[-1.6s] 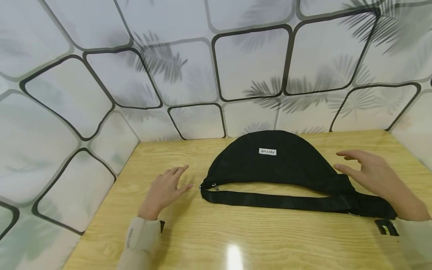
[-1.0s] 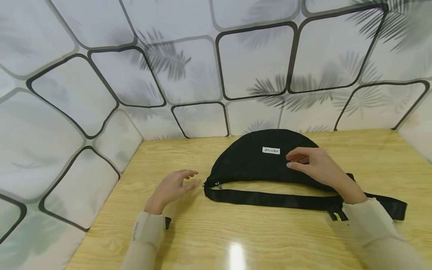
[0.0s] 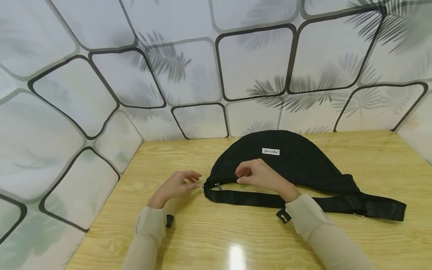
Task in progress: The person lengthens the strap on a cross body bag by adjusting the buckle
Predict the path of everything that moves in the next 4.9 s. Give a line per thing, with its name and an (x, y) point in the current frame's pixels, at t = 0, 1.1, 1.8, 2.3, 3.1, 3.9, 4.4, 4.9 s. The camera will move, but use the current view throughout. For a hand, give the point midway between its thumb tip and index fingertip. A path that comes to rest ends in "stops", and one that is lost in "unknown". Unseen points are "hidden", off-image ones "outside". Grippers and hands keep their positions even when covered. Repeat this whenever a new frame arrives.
left hand: (200, 181) (206, 183) (209, 183) (212, 178) (214, 177) (216, 176) (219, 180) (219, 185)
right hand: (236, 178) (214, 192) (218, 185) (221, 178) (224, 179) (227, 180) (223, 178) (223, 174)

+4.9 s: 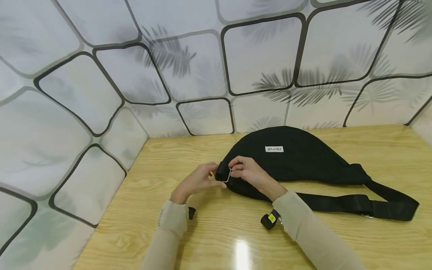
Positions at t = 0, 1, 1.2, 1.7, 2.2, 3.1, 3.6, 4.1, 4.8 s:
left hand: (225, 182) (224, 178) (224, 177) (222, 176) (224, 175) (242, 176) stops
right hand: (229, 171) (227, 175) (232, 174) (240, 175) (242, 174) (246, 170) (256, 176) (254, 177) (257, 180)

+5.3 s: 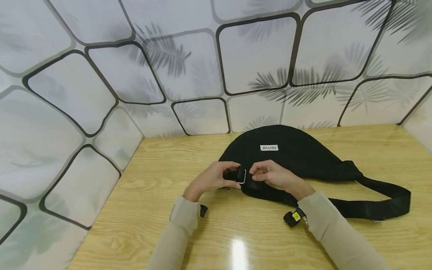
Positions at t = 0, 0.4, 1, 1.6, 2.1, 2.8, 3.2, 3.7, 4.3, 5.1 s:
left hand: (241, 177) (241, 178) (241, 182) (238, 180) (237, 177) (233, 175) (232, 175) (229, 174) (232, 175) (257, 174)
right hand: (251, 178) (253, 180) (247, 172) (240, 176) (243, 173) (252, 171) (258, 170) (266, 170) (266, 171) (261, 173)

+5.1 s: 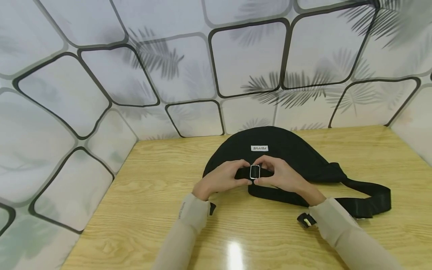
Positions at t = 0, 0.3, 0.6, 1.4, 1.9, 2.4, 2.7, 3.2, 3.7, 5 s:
left hand: (250, 174) (254, 174) (252, 173) (255, 170) (260, 176) (253, 170) (256, 175) (255, 173) (256, 178) (256, 173)
right hand: (254, 174) (254, 174) (255, 173) (265, 172) (261, 172) (267, 175) (265, 173) (267, 174) (266, 173) (255, 172)

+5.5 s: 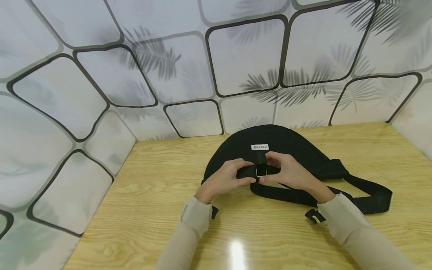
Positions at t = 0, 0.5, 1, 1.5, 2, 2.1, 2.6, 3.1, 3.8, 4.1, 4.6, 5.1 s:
left hand: (255, 173) (251, 172) (247, 172) (240, 171) (238, 172) (240, 172) (260, 173) (272, 170) stops
right hand: (259, 171) (266, 169) (269, 168) (276, 166) (278, 167) (277, 167) (273, 166) (271, 168) (282, 168) (281, 169) (279, 171) (282, 173)

